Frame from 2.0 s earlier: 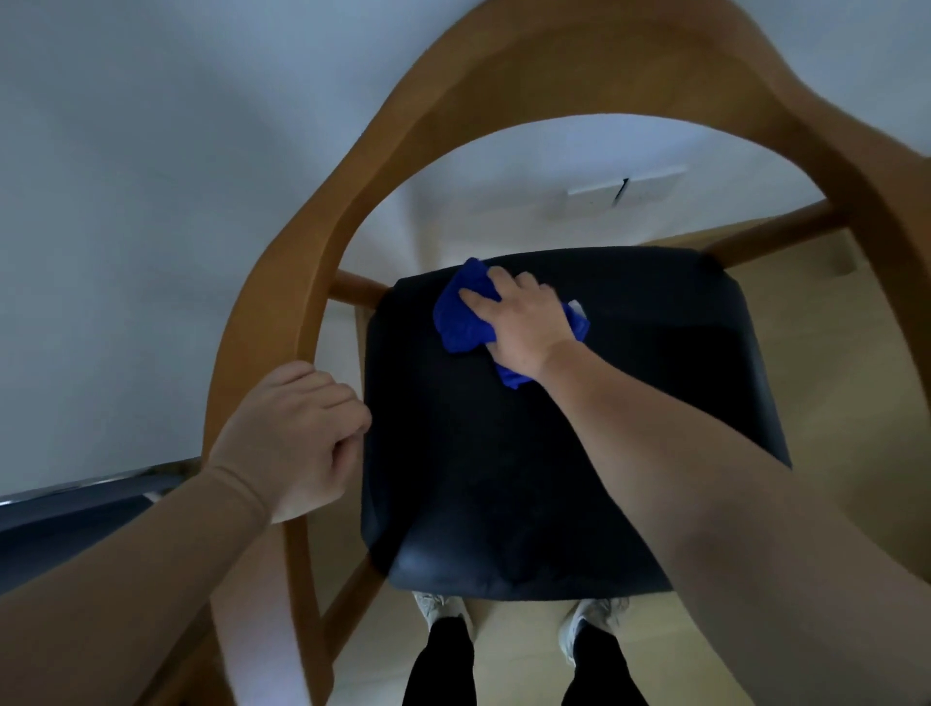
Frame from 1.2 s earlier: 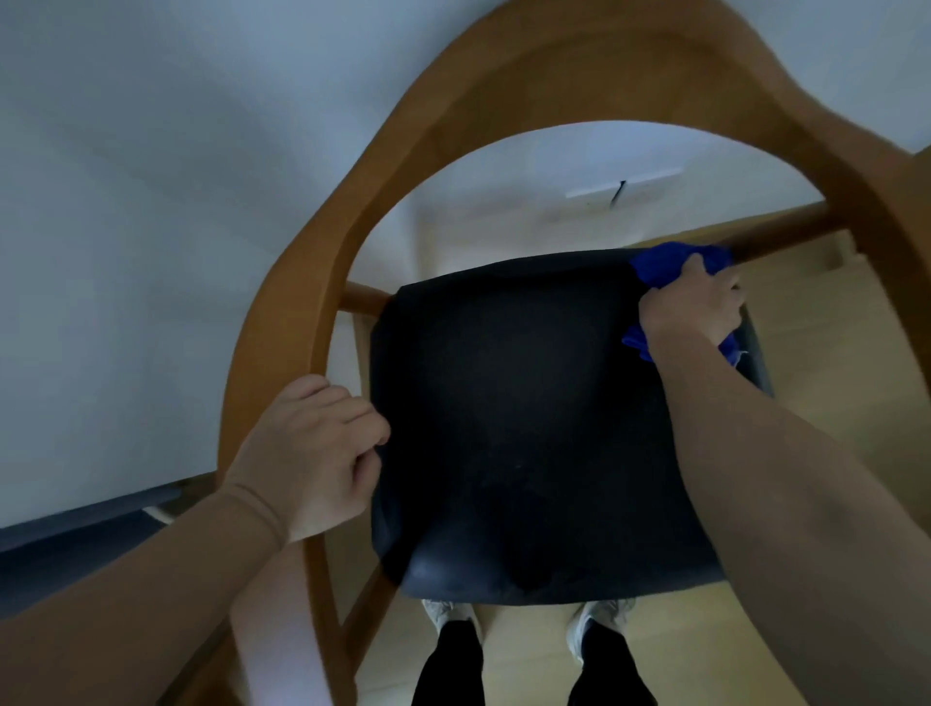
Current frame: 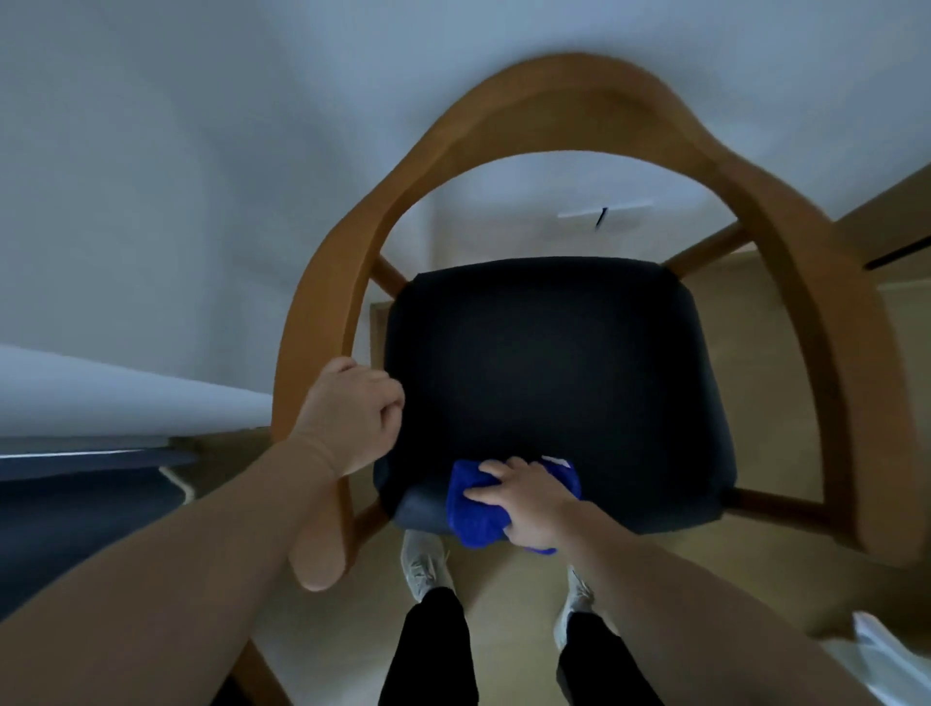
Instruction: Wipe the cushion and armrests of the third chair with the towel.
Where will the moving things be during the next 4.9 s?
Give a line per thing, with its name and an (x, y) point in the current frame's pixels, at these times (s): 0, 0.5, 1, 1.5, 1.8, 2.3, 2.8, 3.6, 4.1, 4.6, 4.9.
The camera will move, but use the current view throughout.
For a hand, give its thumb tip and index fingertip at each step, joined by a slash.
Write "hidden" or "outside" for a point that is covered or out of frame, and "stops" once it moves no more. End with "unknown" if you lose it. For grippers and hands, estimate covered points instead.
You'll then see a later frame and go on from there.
blue towel: (502, 502) (668, 455) (444, 591) (232, 611) (277, 578) (281, 572) (277, 491) (291, 310) (371, 192) (427, 139) (464, 119)
left hand: (391, 402)/(392, 422) (267, 695)/(330, 595) outside outside outside outside (233, 643)/(259, 604) (280, 504)/(304, 485) (337, 420)/(353, 396) (366, 364)/(385, 345) (386, 349)/(402, 330)
right hand: (505, 524)/(465, 487) (671, 495)/(588, 337) (442, 650)/(315, 482) (216, 647)/(159, 551) (291, 601)/(235, 562) (362, 578)/(251, 594) (348, 505)/(247, 502) (348, 345)/(260, 308) (412, 220)/(360, 181) (474, 177)/(419, 132) (521, 170)/(466, 121)

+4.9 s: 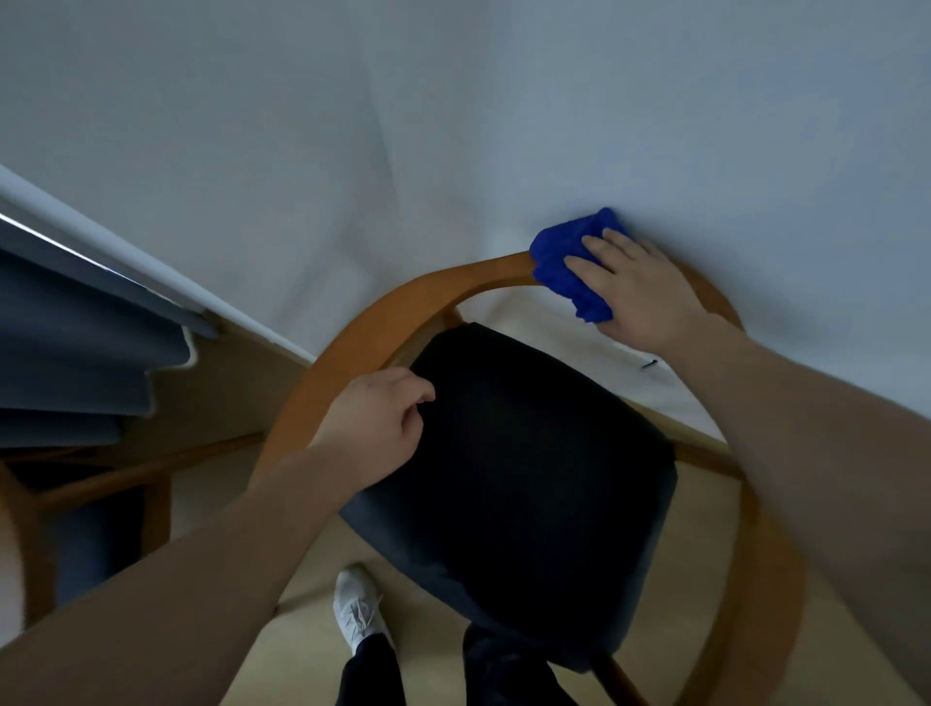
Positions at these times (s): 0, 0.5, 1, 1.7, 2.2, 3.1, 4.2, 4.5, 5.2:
blue towel: (577, 261) (671, 294) (735, 373) (769, 470) (763, 619) outside (509, 304) (539, 304) (618, 319)
left hand: (411, 403)/(431, 395) (474, 406)/(494, 399) (549, 426)/(566, 418) (573, 471)/(589, 466) (556, 546)/(578, 546) (409, 494)/(434, 481) (392, 381)/(420, 308) stops
right hand: (596, 323)/(579, 263) (672, 369)/(669, 300) (710, 414)/(745, 347) (734, 479)/(793, 443) (718, 614)/(826, 608) outside (489, 309)/(555, 280) (526, 303)/(592, 285) (605, 307)/(671, 322)

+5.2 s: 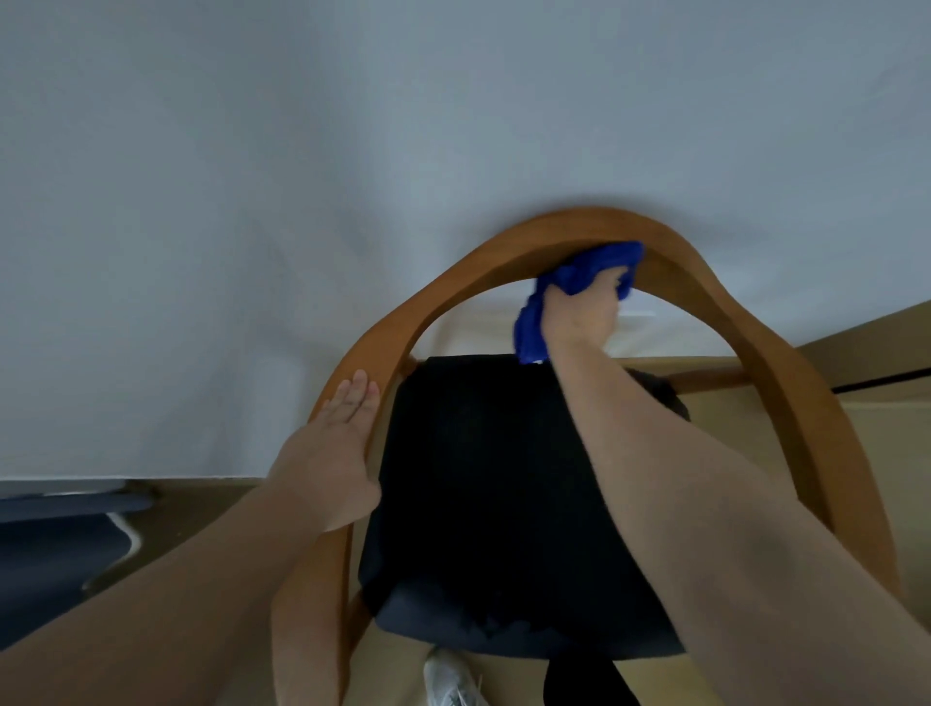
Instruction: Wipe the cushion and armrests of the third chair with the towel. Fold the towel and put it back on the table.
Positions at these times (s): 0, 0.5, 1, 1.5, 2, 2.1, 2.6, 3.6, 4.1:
blue towel: (573, 288) (430, 396) hidden hidden hidden hidden hidden hidden hidden
left hand: (377, 466)/(373, 370) (324, 449)/(327, 390) unknown
right hand: (557, 282)/(622, 268) (415, 413)/(421, 324) unknown

